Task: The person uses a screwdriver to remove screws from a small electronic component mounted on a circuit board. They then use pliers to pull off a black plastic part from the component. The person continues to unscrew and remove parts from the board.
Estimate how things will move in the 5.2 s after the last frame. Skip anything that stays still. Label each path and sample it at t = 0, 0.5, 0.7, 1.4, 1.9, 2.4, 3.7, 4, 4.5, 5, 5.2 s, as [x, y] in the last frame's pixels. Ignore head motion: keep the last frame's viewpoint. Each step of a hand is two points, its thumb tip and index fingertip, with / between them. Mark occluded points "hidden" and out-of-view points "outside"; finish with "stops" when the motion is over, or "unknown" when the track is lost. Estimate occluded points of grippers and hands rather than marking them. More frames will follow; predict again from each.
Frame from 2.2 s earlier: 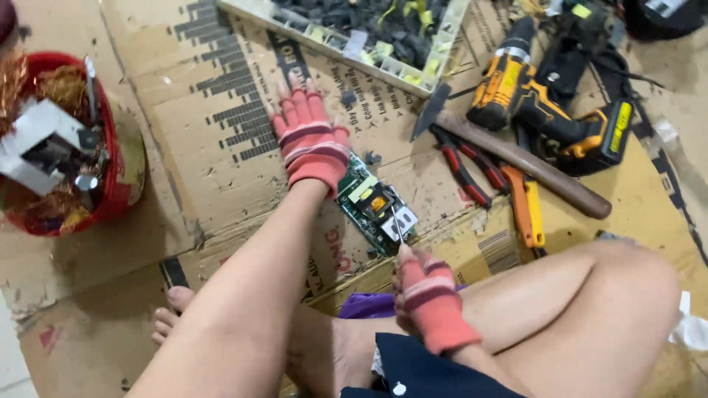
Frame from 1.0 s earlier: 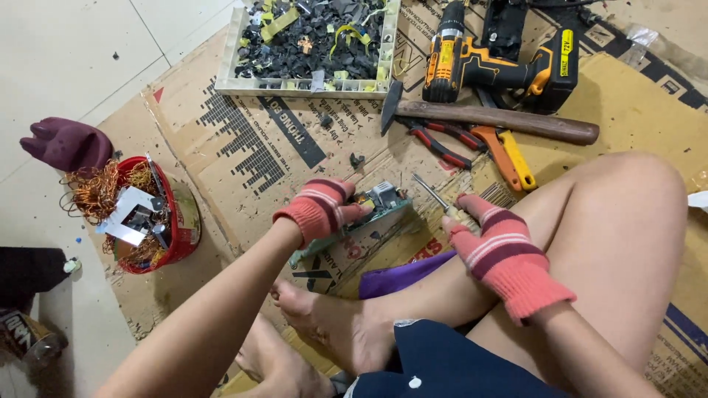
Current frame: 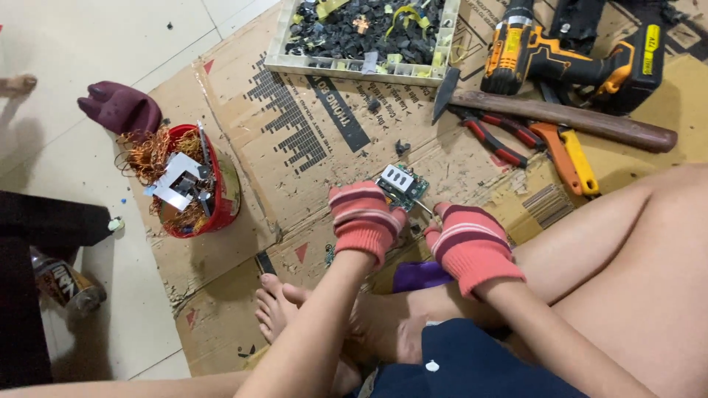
green circuit board: [374, 214] [369, 215] [374, 205] [373, 203] [370, 205] [366, 205] [361, 199] [360, 204] [355, 204] [351, 209] [358, 210]
small screwdriver: [436, 218] [425, 215] [420, 208] [407, 206] [401, 210] [404, 205] [405, 201] [417, 191] [432, 171] [421, 176] [418, 187]
left hand: [389, 204]/[359, 190] [379, 165]/[373, 170] [381, 163]/[375, 168] [377, 159]/[371, 165] [372, 162]/[366, 165] [367, 159]/[363, 162] [357, 156]/[354, 157] [361, 157]/[358, 153] [380, 178]/[377, 151] [378, 167]/[380, 166] [379, 166]/[384, 166]
right hand: [428, 230]/[432, 214] [426, 229]/[429, 215] [417, 233]/[421, 221] [401, 220]/[404, 213] [396, 214]/[395, 210] [408, 214]/[406, 214] [406, 202]/[410, 192] [413, 197]/[418, 189] [433, 180]/[437, 167] [423, 189]/[425, 172] [419, 202]/[421, 185]

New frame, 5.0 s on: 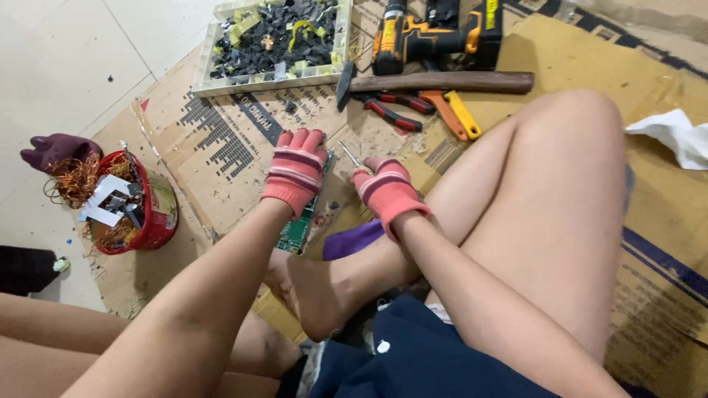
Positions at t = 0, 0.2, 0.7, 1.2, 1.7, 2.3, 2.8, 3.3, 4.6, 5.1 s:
green circuit board: [304, 202] [310, 203] [308, 198] [307, 202] [307, 201] [309, 201] [312, 193] [313, 198] [297, 218] [297, 208]
small screwdriver: [358, 165] [355, 172] [351, 173] [352, 178] [350, 176] [349, 178] [359, 185] [365, 187] [343, 189] [353, 195]
left hand: [319, 161]/[321, 160] [318, 159]/[324, 159] [318, 169]/[328, 156] [330, 170]/[297, 149] [332, 167]/[304, 153] [324, 165]/[308, 160] [310, 166]/[294, 172] [320, 191]/[304, 173] [309, 165]/[307, 175] [316, 183]/[293, 180]
right hand: [359, 173]/[364, 162] [354, 183]/[360, 172] [352, 184]/[358, 172] [347, 177]/[360, 173] [351, 188]/[356, 175] [350, 188]/[355, 176] [358, 195]/[368, 183] [369, 193]/[377, 183] [346, 189]/[360, 195] [355, 189]/[362, 199]

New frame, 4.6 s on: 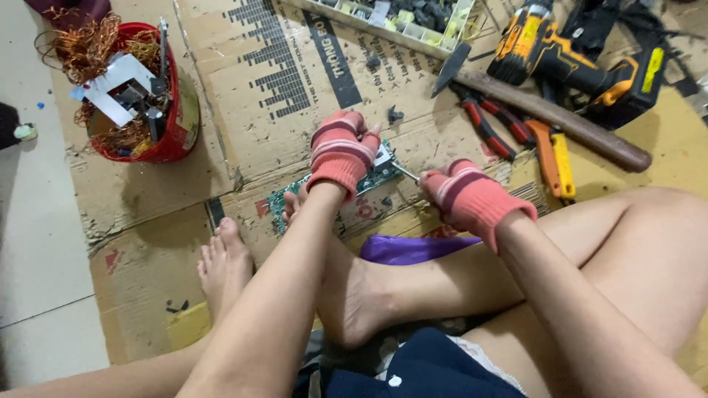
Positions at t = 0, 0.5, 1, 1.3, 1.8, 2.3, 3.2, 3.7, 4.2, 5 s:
green circuit board: [341, 186] [348, 176] [361, 172] [366, 175] [366, 178] [353, 185] [356, 180] [367, 172] [365, 169] [368, 165]
small screwdriver: [420, 180] [424, 188] [416, 188] [418, 187] [424, 165] [406, 177] [406, 172] [399, 171] [392, 169] [399, 172]
left hand: [378, 130]/[367, 137] [381, 156]/[351, 139] [377, 104]/[360, 122] [383, 123]/[369, 139] [380, 119]/[372, 131] [388, 120]/[377, 135] [383, 123]/[369, 137] [383, 117]/[369, 135] [387, 111]/[371, 130] [388, 111]/[371, 129]
right hand: [431, 186]/[433, 191] [431, 184]/[431, 195] [423, 185]/[417, 191] [424, 180]/[422, 190] [431, 161]/[430, 172] [409, 177]/[407, 191] [409, 175]/[410, 178] [384, 174]/[389, 177] [382, 166]/[389, 173] [402, 173]/[401, 179]

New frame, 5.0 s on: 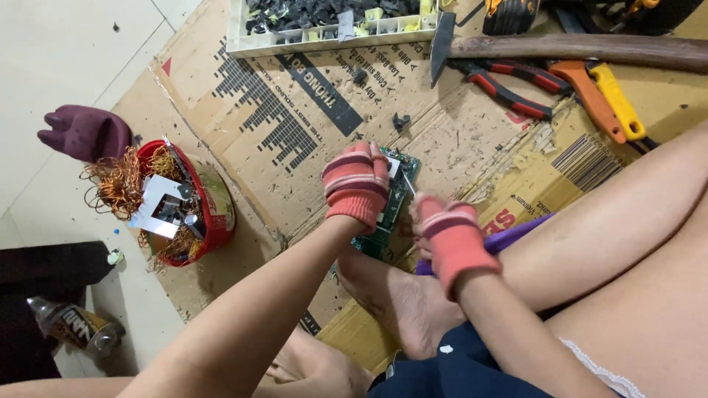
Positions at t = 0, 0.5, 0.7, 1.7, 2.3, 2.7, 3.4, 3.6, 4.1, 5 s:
green circuit board: [381, 205] [380, 203] [379, 205] [394, 212] [384, 213] [383, 218] [384, 219] [385, 217] [387, 213] [392, 224]
small screwdriver: [416, 197] [436, 204] [426, 206] hidden [405, 212] [411, 209] [439, 223] [430, 215] [422, 224] [411, 228]
left hand: [380, 145]/[372, 166] [378, 145]/[374, 166] [376, 146]/[373, 165] [380, 155]/[372, 173] [389, 156]/[382, 171] [386, 158]/[382, 173] [391, 157]/[387, 172] [392, 159]/[389, 173] [398, 161]/[393, 174] [384, 167]/[383, 179]
right hand: [419, 199]/[422, 201] [439, 202]/[441, 208] [425, 200]/[429, 211] [398, 212]/[406, 225] [374, 250]/[387, 249] [395, 245]/[406, 233] [438, 237]/[447, 213] [434, 238]/[438, 214] [414, 233]/[423, 216] [402, 233]/[414, 232]

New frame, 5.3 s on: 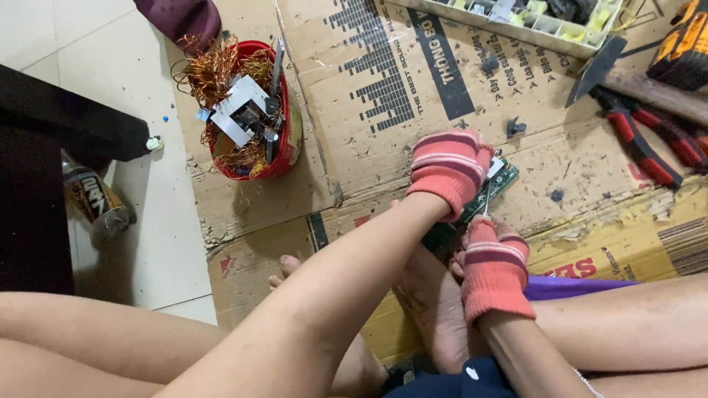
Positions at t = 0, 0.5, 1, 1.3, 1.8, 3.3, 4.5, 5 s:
green circuit board: [465, 205] [467, 201] [451, 192] [448, 195] [445, 195] [445, 187] [450, 185] [445, 188]
small screwdriver: [486, 217] [513, 214] [545, 210] [536, 195] [540, 174] [517, 202] [504, 182] [479, 182]
left hand: [480, 141]/[467, 155] [474, 138]/[463, 150] [472, 136]/[463, 145] [469, 137]/[460, 146] [467, 137]/[455, 147] [472, 124]/[457, 143] [474, 123]/[458, 138] [477, 118]/[461, 132]
right hand: [483, 222]/[483, 220] [587, 197]/[566, 200] [553, 223]/[557, 206] [544, 215]/[544, 190] [549, 190]/[542, 168] [524, 191]/[523, 214] [509, 169]/[507, 189] [508, 177]/[492, 196]

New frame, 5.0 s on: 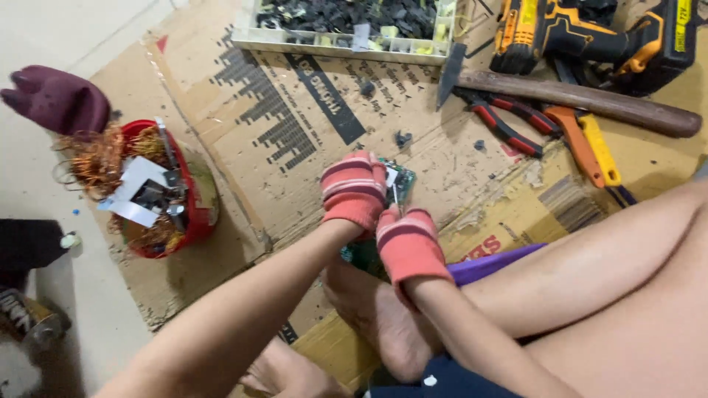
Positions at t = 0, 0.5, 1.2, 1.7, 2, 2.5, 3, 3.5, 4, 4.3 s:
small screwdriver: [398, 208] [414, 213] [436, 220] [420, 211] [401, 210] [454, 191] [440, 222] [432, 214] [428, 217] [414, 225]
left hand: [386, 147]/[378, 161] [387, 146]/[380, 158] [384, 153]/[377, 163] [381, 154]/[376, 170] [379, 152]/[375, 169] [380, 154]/[376, 171] [379, 154]/[377, 175] [377, 160]/[373, 177] [382, 158]/[374, 171] [380, 157]/[373, 169]
right hand: [421, 199]/[413, 219] [424, 203]/[413, 219] [440, 218]/[434, 221] [424, 206]/[417, 215] [402, 211]/[395, 222] [452, 197]/[438, 191] [446, 218]/[441, 210] [439, 221]/[428, 209] [423, 220]/[425, 210] [414, 224]/[420, 218]

